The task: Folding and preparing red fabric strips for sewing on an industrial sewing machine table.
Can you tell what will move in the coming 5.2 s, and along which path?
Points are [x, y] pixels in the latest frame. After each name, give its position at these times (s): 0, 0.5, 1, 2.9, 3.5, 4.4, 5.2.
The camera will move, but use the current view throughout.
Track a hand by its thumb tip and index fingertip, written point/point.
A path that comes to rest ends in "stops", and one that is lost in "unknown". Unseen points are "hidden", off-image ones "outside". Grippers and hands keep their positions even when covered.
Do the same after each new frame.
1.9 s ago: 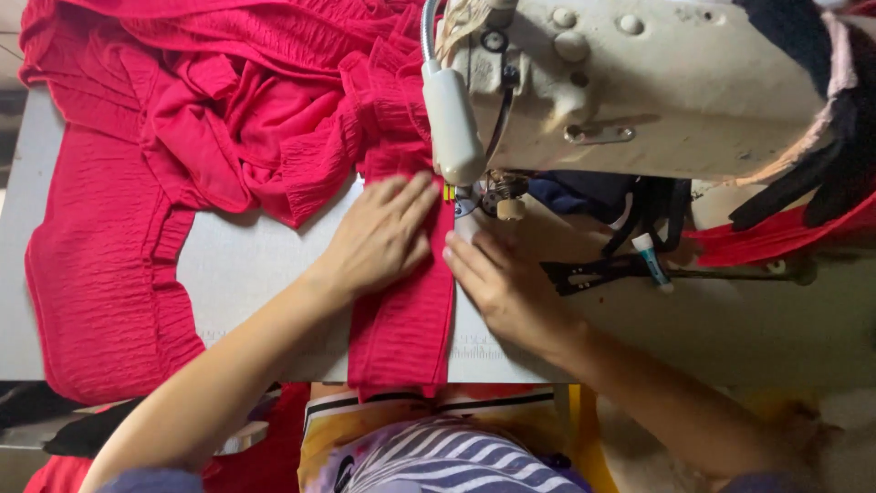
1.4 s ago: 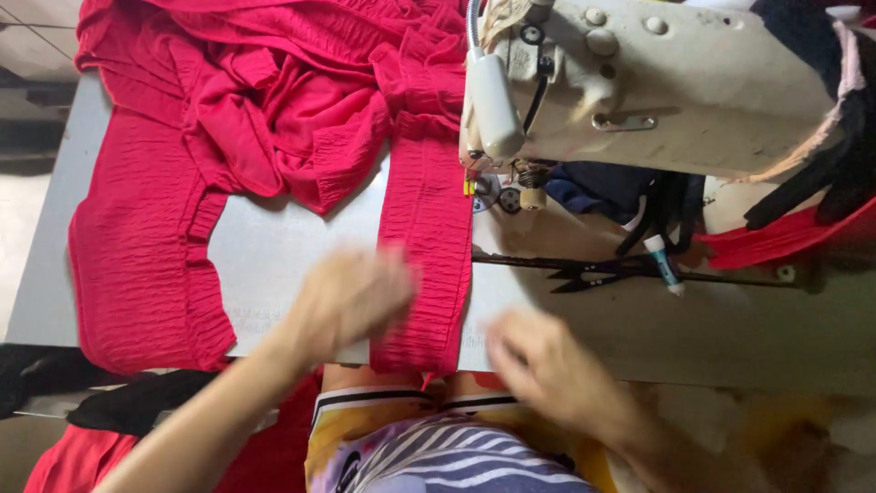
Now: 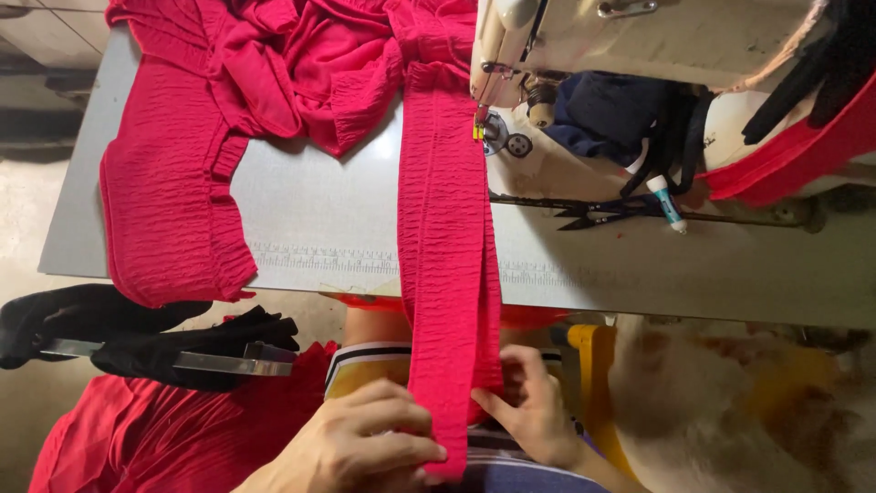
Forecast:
red crinkled fabric strip: [449, 267] [444, 261] [450, 243] [438, 197] [448, 196] [440, 156] [443, 193]
left hand: [436, 472]/[439, 449] [446, 385]/[451, 369] [461, 343]/[469, 327] [246, 211]/[255, 234] [455, 168]/[451, 172] [455, 87]/[451, 86] [463, 330]/[453, 332]
right hand: [474, 394]/[491, 360] [474, 419]/[474, 395] [477, 363]/[471, 351] [480, 215]/[468, 213] [489, 239]/[470, 217] [511, 159]/[481, 138] [468, 216]/[484, 218]

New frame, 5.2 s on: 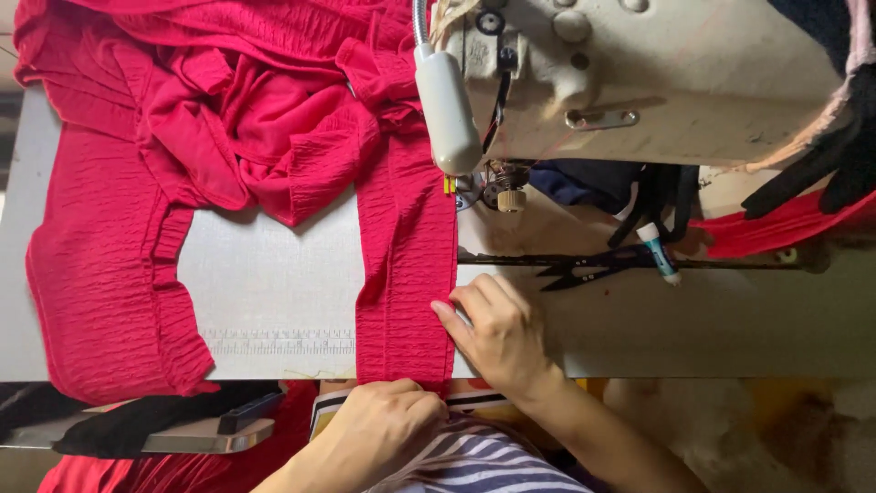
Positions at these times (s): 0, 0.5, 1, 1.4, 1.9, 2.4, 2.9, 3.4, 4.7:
red crinkled fabric strip: [408, 274] [411, 270] [414, 220] [421, 230] [406, 243] [409, 240] [406, 226] [407, 216] [414, 149]
left hand: [439, 422]/[428, 426] [439, 415]/[431, 417] [434, 265]/[428, 262] [431, 198]/[423, 191] [428, 376]/[442, 361] [414, 348]/[428, 333] [432, 316]/[446, 290] [438, 303]/[463, 267] [427, 170]/[437, 130]
right hand: [436, 303]/[454, 302] [447, 301]/[457, 307] [446, 303]/[444, 277] [445, 241]/[445, 218] [431, 278]/[443, 234] [440, 350]/[436, 336] [449, 364]/[438, 354] [443, 346]/[442, 342] [448, 241]/[442, 228]

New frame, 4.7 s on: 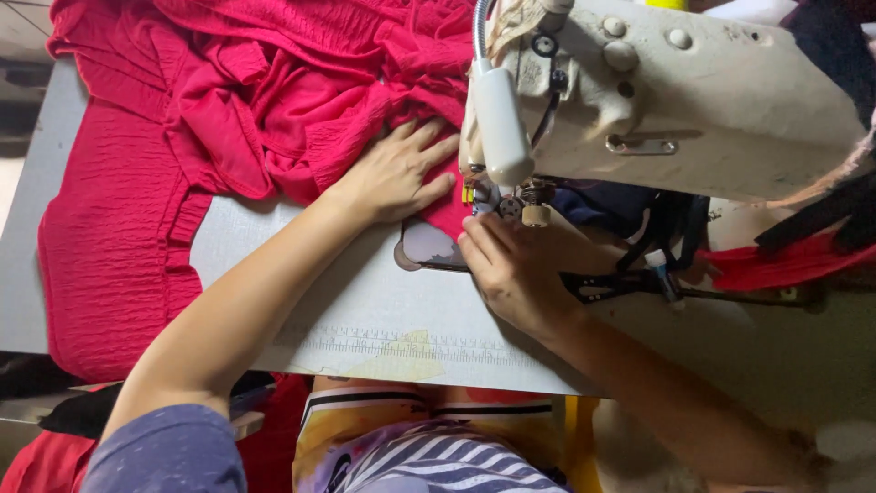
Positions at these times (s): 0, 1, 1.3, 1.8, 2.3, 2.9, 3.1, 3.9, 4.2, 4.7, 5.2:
red crinkled fabric strip: [435, 157] [427, 116] stops
red crinkled fabric strip: hidden [137, 298] [256, 347] [414, 328] [422, 284] [418, 281] [417, 281] [417, 293] [422, 308] [432, 296] [421, 290]
left hand: [449, 178]/[461, 141] [197, 425]/[180, 415] [248, 279]/[216, 238] [446, 259]/[463, 235] [441, 180]/[455, 188] [430, 191]/[451, 185] [436, 191]/[451, 183] [450, 188]/[450, 171] [442, 233]/[451, 209] [473, 337]/[476, 291] [439, 344]/[472, 323]
right hand: [466, 249]/[461, 237] [237, 367]/[233, 364] [314, 428]/[314, 433] [443, 325]/[450, 299] [444, 280]/[450, 249] [444, 283]/[454, 225] [441, 282]/[454, 226] [440, 269]/[459, 212] [463, 288]/[477, 247] outside outside/[496, 491]

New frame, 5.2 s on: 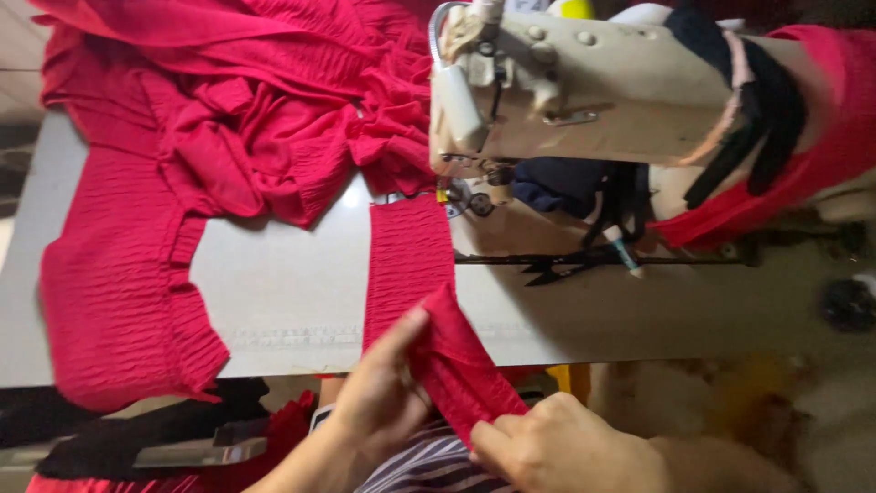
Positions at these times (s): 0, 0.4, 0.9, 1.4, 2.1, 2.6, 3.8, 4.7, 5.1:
red crinkled fabric strip: [408, 281] [408, 281] [408, 281] [408, 281] [408, 281] [408, 281] [388, 289] [399, 228] [395, 254]
red crinkled fabric strip: [463, 373] [425, 344] [442, 338] [463, 361] [420, 368] [418, 317] [424, 291] [430, 258] [431, 268]
left hand: [429, 319]/[457, 302] [412, 364]/[404, 347] [427, 330]/[428, 330] [454, 343]/[442, 326] [403, 302]/[433, 275] [436, 203]/[434, 196] [435, 195]/[424, 168] [429, 273]/[431, 278] [448, 312]/[452, 303]
right hand: [494, 450]/[495, 442] [428, 333]/[437, 330] [489, 305]/[472, 291] [471, 352]/[466, 341] [424, 417]/[431, 421] [426, 417]/[424, 425] [440, 255]/[440, 219] [452, 334]/[456, 306] [457, 346]/[459, 325]

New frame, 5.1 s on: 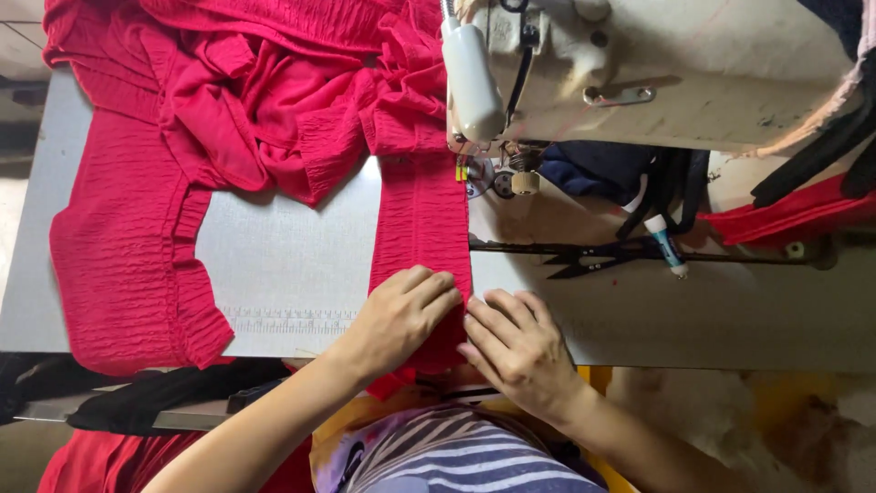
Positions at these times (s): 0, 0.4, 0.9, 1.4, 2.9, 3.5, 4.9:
red crinkled fabric strip: [394, 240] [394, 207] [391, 190] [369, 288] [383, 219] [380, 297] [474, 353]
red crinkled fabric strip: [438, 253] [434, 240] [430, 275] [416, 285] [428, 240] [426, 288] [427, 319]
left hand: [453, 304]/[459, 293] [446, 278]/[453, 258] [449, 271]/[470, 231] [437, 219]/[452, 173] [445, 288]/[445, 279] [438, 231]/[451, 185] [415, 483]/[432, 462]
right hand: [461, 341]/[465, 317] [451, 326]/[458, 275] [444, 311]/[454, 273] [437, 289]/[449, 253] [450, 335]/[453, 307] [449, 297]/[449, 250] [469, 410]/[459, 393]

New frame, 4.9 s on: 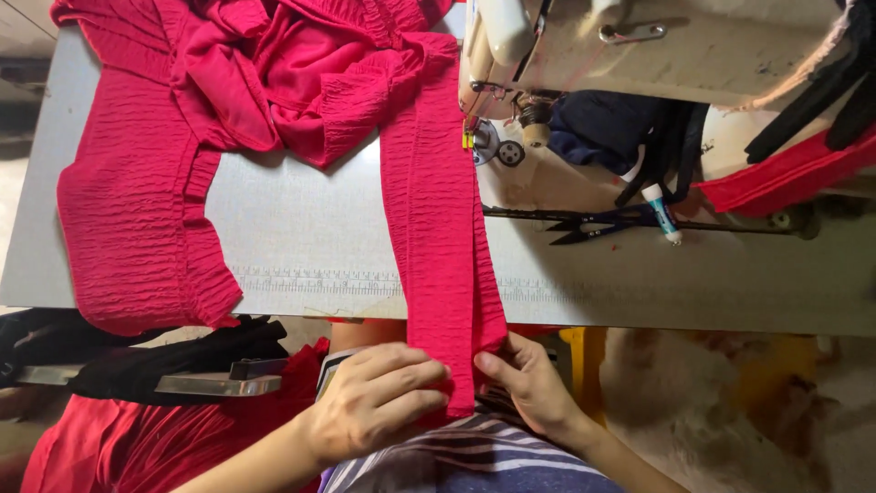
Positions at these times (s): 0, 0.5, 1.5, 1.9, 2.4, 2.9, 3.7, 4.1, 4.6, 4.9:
red crinkled fabric strip: [486, 294] [513, 318] [428, 288] [421, 277] [367, 219] [359, 225] [403, 161] [400, 153] [424, 208] [424, 190]
red crinkled fabric strip: [442, 260] [459, 266] [459, 280] [451, 269] [381, 230] [381, 236] [444, 223] [443, 216] [448, 189] [447, 175]
left hand: [432, 409]/[446, 395] [474, 423]/[479, 408] [466, 468]/[485, 443] [439, 461]/[466, 437] [259, 374]/[280, 376] [284, 402]/[297, 395] [445, 200]/[442, 186] [458, 200]/[448, 197] [459, 160]/[449, 155] [456, 129]/[447, 122]
right hand: [476, 361]/[466, 346] [496, 385]/[494, 354] [498, 464]/[502, 460] [484, 472]/[480, 452] [388, 380]/[375, 385] [429, 217]/[420, 217] [455, 245]/[454, 244] [476, 254]/[459, 234] [483, 211]/[459, 186] [490, 185]/[469, 169]

